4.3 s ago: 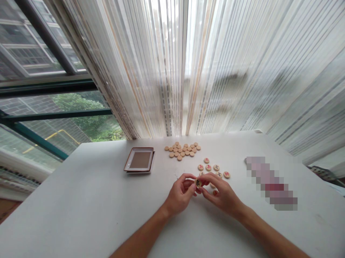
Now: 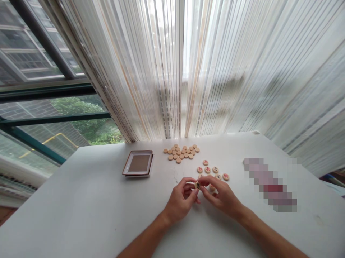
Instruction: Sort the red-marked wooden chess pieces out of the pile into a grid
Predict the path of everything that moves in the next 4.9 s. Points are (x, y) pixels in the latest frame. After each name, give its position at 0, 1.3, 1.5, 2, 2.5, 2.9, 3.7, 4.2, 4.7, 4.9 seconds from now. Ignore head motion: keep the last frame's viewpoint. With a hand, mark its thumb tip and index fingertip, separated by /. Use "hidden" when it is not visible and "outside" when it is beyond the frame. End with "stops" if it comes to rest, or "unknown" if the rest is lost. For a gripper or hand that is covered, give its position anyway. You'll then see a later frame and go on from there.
round wooden chess piece with dark marking: (198, 185) (197, 186) (196, 186) (196, 188) (195, 188) (196, 189) (196, 191) (194, 187) (192, 183) (192, 180)
left hand: (199, 190)/(197, 183) (197, 187)/(197, 183) (198, 189)/(196, 183) (197, 186)/(195, 187) (194, 184)/(195, 184) (196, 187)/(196, 184) (195, 186)/(193, 187) (198, 188)/(192, 185) (195, 183)/(191, 181) (194, 181)/(190, 178)
right hand: (202, 188)/(198, 184) (202, 192)/(198, 186) (202, 192)/(197, 185) (201, 195)/(197, 190) (202, 193)/(198, 187) (201, 194)/(197, 188) (200, 195)/(196, 189) (214, 176)/(211, 171) (225, 157)/(223, 158) (225, 158)/(223, 159)

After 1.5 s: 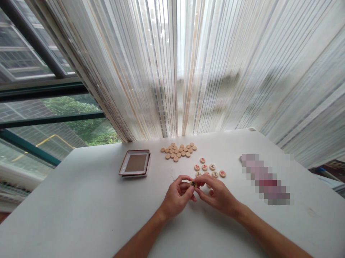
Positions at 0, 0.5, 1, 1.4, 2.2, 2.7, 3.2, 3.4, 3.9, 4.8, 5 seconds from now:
round wooden chess piece with dark marking: (193, 183) (193, 185) (192, 186) (193, 186) (194, 188) (191, 185) (190, 181) (190, 179) (193, 152) (195, 160) (195, 160)
left hand: (195, 186)/(193, 181) (194, 184)/(192, 184) (191, 182)/(192, 182) (193, 185)/(192, 181) (192, 183)/(190, 184) (195, 186)/(189, 183) (192, 180)/(188, 179) (191, 179)/(187, 176) (196, 155)/(196, 154) (196, 158)/(197, 158) (195, 157)/(196, 157)
right hand: (199, 189)/(194, 183) (198, 193)/(193, 187) (199, 190)/(194, 185) (198, 191)/(194, 185) (197, 192)/(193, 187) (210, 173)/(208, 168) (222, 155)/(220, 155) stops

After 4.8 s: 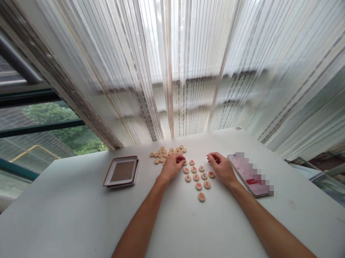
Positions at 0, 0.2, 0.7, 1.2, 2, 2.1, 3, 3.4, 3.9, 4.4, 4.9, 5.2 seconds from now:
round wooden chess piece with dark marking: hidden hidden hidden hidden hidden hidden hidden hidden hidden (187, 150) (189, 148) (182, 172)
left hand: (185, 161)/(186, 160) (184, 160)/(185, 160) (184, 161)/(185, 160) (184, 160)/(185, 161) (175, 160)/(172, 149) (176, 158)/(172, 148) (175, 159)/(170, 147) (174, 157)/(171, 147) (171, 154)/(169, 146) (166, 151)/(166, 146) (167, 168)/(168, 164) (172, 186)/(175, 179)
right hand: (209, 155)/(208, 157) (209, 155)/(207, 157) (209, 155)/(207, 157) (209, 156)/(207, 157) (210, 155)/(208, 157) (210, 155)/(208, 157) (180, 160)/(176, 144) (178, 163)/(172, 146) (173, 159)/(169, 145) (185, 147)/(184, 143) (186, 149)/(188, 148) (184, 177)/(183, 172)

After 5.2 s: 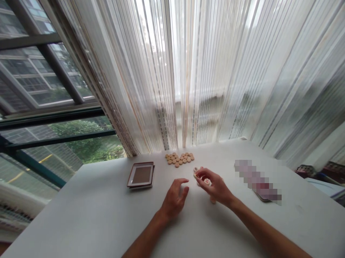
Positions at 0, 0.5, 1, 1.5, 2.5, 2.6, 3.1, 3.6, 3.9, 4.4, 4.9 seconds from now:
round wooden chess piece with dark marking: (196, 174) (189, 191) (191, 193) stops
left hand: (187, 187)/(189, 181) (191, 193)/(189, 193) (190, 192)/(190, 191) (192, 196)/(190, 190) (193, 196)/(192, 189) (193, 196)/(192, 189) (193, 196)/(193, 190) (193, 196)/(193, 190) (193, 195)/(192, 192) (191, 193)/(192, 192) (193, 198)/(192, 190)
right hand: (197, 178)/(196, 175) (194, 194)/(190, 194) (194, 198)/(190, 192) (196, 196)/(188, 188) (196, 196)/(192, 192) (196, 197)/(192, 191) (197, 196)/(193, 193) (197, 196)/(194, 194) (195, 198)/(193, 196) (195, 198)/(194, 195) (195, 197)/(193, 193)

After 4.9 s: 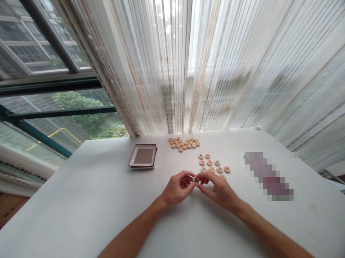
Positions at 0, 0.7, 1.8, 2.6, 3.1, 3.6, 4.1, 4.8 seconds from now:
left hand: (197, 185)/(197, 177) (194, 177)/(193, 175) (199, 188)/(198, 180) (197, 184)/(197, 178) (198, 185)/(196, 182) (196, 183)/(196, 178) (198, 186)/(196, 178) (199, 189)/(197, 180)
right hand: (200, 184)/(197, 180) (208, 176)/(205, 171) (201, 183)/(200, 183) (200, 185)/(197, 178) (198, 189)/(195, 184) (200, 186)/(195, 180) (201, 185)/(196, 179) (201, 184)/(198, 184)

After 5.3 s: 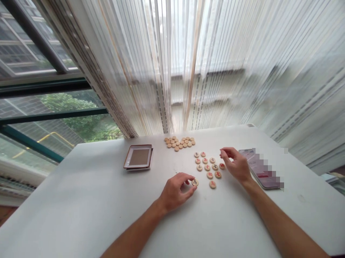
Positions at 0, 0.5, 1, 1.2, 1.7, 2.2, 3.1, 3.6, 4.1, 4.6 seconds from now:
round wooden chess piece with dark marking: (195, 183) (195, 183) (200, 183) (202, 184) (204, 185) (203, 185) (202, 185) (202, 185) hidden hidden
round wooden chess piece: (176, 149) (176, 149) (176, 149) (176, 149) (176, 149) (176, 149) (176, 149) (178, 171) (195, 178) (194, 177)
left hand: (194, 188)/(195, 180) (195, 186)/(197, 178) (202, 187)/(204, 185) (205, 187)/(206, 186) (205, 190)/(207, 187) (204, 189)/(206, 186) (180, 154)/(180, 148) (183, 171)/(184, 170) (196, 184)/(195, 178) (192, 176)/(192, 174)
right hand: (222, 152)/(221, 151) (223, 148)/(222, 149) (223, 148)/(222, 149) (223, 148)/(222, 149) (222, 148)/(222, 150) (223, 148)/(222, 150) (222, 148)/(221, 149) (217, 154)/(215, 155) (199, 182)/(194, 180) (198, 180)/(194, 178)

